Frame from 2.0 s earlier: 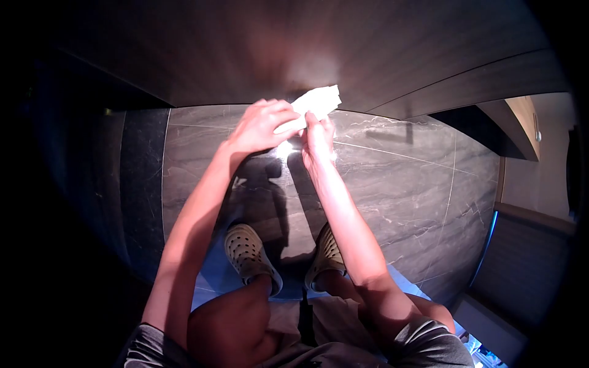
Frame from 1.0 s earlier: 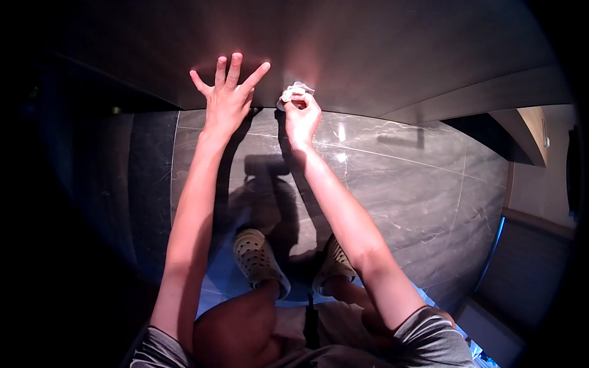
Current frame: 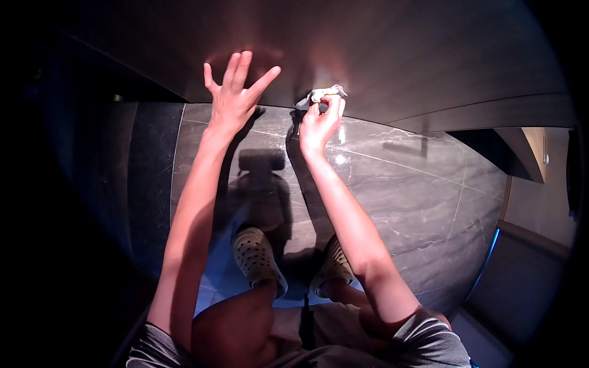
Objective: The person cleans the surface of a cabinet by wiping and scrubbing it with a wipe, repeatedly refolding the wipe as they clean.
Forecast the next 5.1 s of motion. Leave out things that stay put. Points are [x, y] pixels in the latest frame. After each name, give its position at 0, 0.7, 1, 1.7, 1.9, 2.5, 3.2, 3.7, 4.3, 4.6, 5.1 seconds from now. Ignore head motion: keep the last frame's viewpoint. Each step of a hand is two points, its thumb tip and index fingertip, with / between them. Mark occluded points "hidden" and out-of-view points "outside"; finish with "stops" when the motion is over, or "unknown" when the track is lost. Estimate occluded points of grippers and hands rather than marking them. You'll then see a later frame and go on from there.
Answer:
white cleaning wipe: [322, 95] [312, 87] [274, 90] [261, 94] [278, 92] [262, 89] [260, 89] [262, 89] [262, 95] [271, 91] [269, 92]
left hand: [257, 86]/[279, 69] [249, 91]/[264, 70] [247, 91]/[264, 72] [229, 98]/[231, 73] [230, 109]/[232, 86] [259, 96]/[250, 93] [262, 118]/[271, 90] [256, 116]/[267, 89] [253, 103]/[242, 97] [268, 95]/[256, 100] [271, 91]/[269, 92]
right hand: [318, 102]/[321, 99] [305, 97]/[307, 87] [274, 101]/[274, 92] [261, 101]/[262, 96] [272, 100]/[273, 95] [267, 104]/[262, 95] [296, 116]/[288, 107] [263, 109]/[260, 95] [270, 129]/[273, 97] [271, 128]/[273, 94] [309, 117]/[300, 102]

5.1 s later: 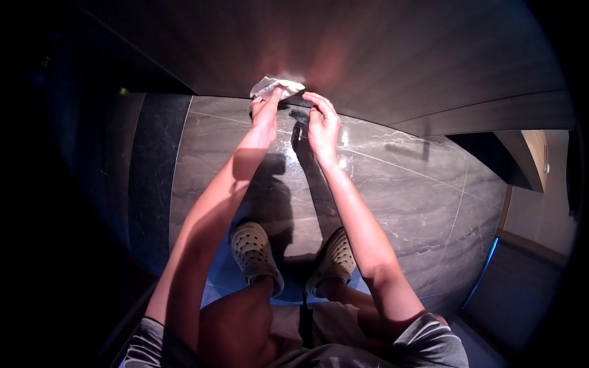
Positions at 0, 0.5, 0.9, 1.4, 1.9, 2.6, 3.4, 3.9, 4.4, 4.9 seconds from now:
white cleaning wipe: [276, 87] [277, 88] [259, 85] [257, 84] [222, 80] [263, 83] [257, 79] [256, 78] [257, 75] [288, 80]
left hand: [278, 87]/[276, 88] [277, 81]/[267, 89] [248, 78]/[266, 81] [240, 77]/[263, 75] [210, 73]/[232, 68] [255, 76]/[277, 74] [252, 75]/[273, 79] [263, 108]/[261, 83] [270, 102]/[277, 78] [267, 90]/[294, 84]
right hand: [314, 112]/[306, 97] [315, 117]/[306, 102] [318, 116]/[308, 102] [299, 102]/[291, 88] [292, 90]/[291, 85] [290, 91]/[286, 86] [271, 94]/[276, 80] [273, 82]/[276, 80] [289, 87]/[289, 84] [322, 94]/[320, 89]

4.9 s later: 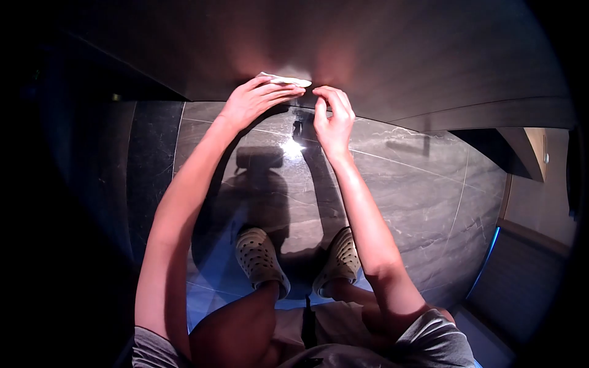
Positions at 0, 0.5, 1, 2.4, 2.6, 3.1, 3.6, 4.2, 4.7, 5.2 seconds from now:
white cleaning wipe: [284, 81] [284, 88] [247, 84] [196, 79] [195, 81] [205, 85] [248, 87] [242, 86] [308, 92] [357, 121]
left hand: [262, 93]/[290, 85] [266, 103]/[295, 95] [228, 96]/[252, 85] [196, 102]/[212, 83] [200, 103]/[214, 83] [191, 104]/[209, 89] [234, 101]/[254, 88] [230, 102]/[250, 87] [294, 108]/[316, 102] [357, 127]/[361, 112]
right hand: [322, 97]/[319, 92] [333, 103]/[328, 91] [321, 102]/[316, 89] [262, 114]/[243, 85] [261, 114]/[242, 85] [281, 114]/[261, 84] [295, 115]/[280, 85] [316, 130]/[311, 94] [351, 132]/[349, 118] [353, 130]/[372, 107]

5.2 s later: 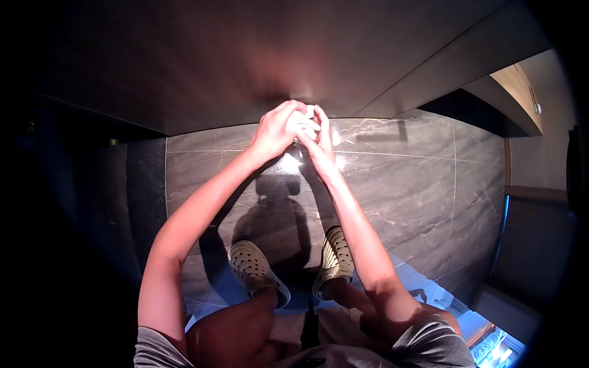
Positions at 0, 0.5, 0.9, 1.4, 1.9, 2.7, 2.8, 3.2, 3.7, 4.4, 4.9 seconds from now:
white cleaning wipe: [302, 121] [297, 127] [272, 116] [288, 108] [310, 111] [335, 102] [335, 108] [341, 105] [341, 107] [331, 105] [342, 100]
left hand: [302, 126]/[302, 112] [290, 131]/[285, 117] [261, 116]/[261, 111] [239, 114]/[246, 97] [244, 105]/[271, 90] [243, 105]/[270, 90] [243, 104]/[270, 90] [251, 106]/[270, 90] [252, 105]/[272, 89] [282, 103]/[320, 95] [281, 105]/[320, 91]
right hand: [299, 130]/[317, 104] [298, 135]/[312, 115] [274, 119]/[288, 106] [291, 106]/[302, 105] [317, 104]/[328, 104] [340, 96]/[351, 97] [341, 101]/[350, 103] [348, 97]/[355, 100] [346, 100]/[351, 102] [333, 99]/[339, 101] [344, 95]/[352, 97]

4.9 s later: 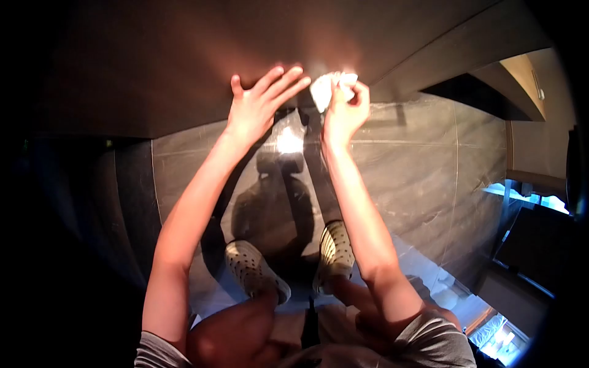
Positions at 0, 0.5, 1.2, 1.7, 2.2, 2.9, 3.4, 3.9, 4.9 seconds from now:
white cleaning wipe: [331, 89] [329, 91] [326, 100] [357, 93] [358, 92] [363, 90] [354, 98] [362, 93] [352, 94]
left hand: [263, 99]/[306, 81] [265, 97]/[306, 79] [269, 107]/[306, 84] [302, 99]/[347, 83] [303, 95]/[344, 78] [303, 95]/[344, 79] [303, 94]/[343, 79] [302, 93]/[342, 79] [305, 104]/[339, 82]
right hand: [334, 83]/[343, 85] [334, 83]/[341, 86] [331, 95]/[336, 94] [359, 91]/[370, 87] [361, 85]/[371, 84] [371, 85]/[379, 87] [362, 91]/[370, 93] [370, 86]/[379, 89] [359, 87]/[367, 91]

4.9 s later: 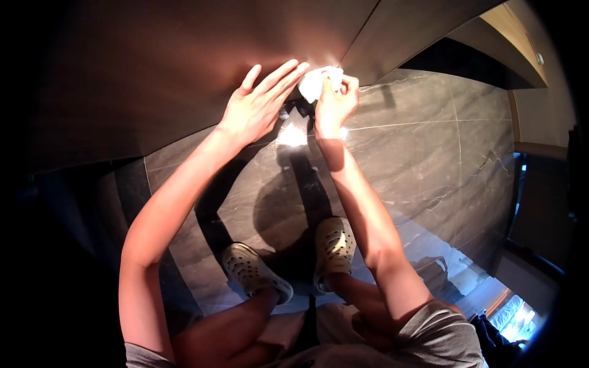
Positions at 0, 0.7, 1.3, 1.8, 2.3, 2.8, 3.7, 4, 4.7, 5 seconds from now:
white cleaning wipe: [319, 83] [310, 82] [307, 80] [279, 88] [315, 87] [292, 99] [263, 126] [271, 129] [266, 135] [273, 139]
left hand: [268, 102]/[298, 73] [257, 94]/[292, 72] [262, 99]/[294, 73] [254, 101]/[274, 72] [226, 133]/[246, 105] [240, 137]/[249, 109] [257, 134]/[256, 122] [264, 139]/[261, 126] [261, 136]/[262, 130] [268, 138]/[268, 136]
right hand: [326, 74]/[335, 76] [315, 73]/[326, 74] [309, 72]/[319, 72] [277, 88]/[284, 83] [307, 83]/[324, 79] [295, 93]/[302, 93] [270, 125]/[273, 114] [275, 127]/[281, 112] [266, 137]/[273, 121] [275, 139]/[280, 126]

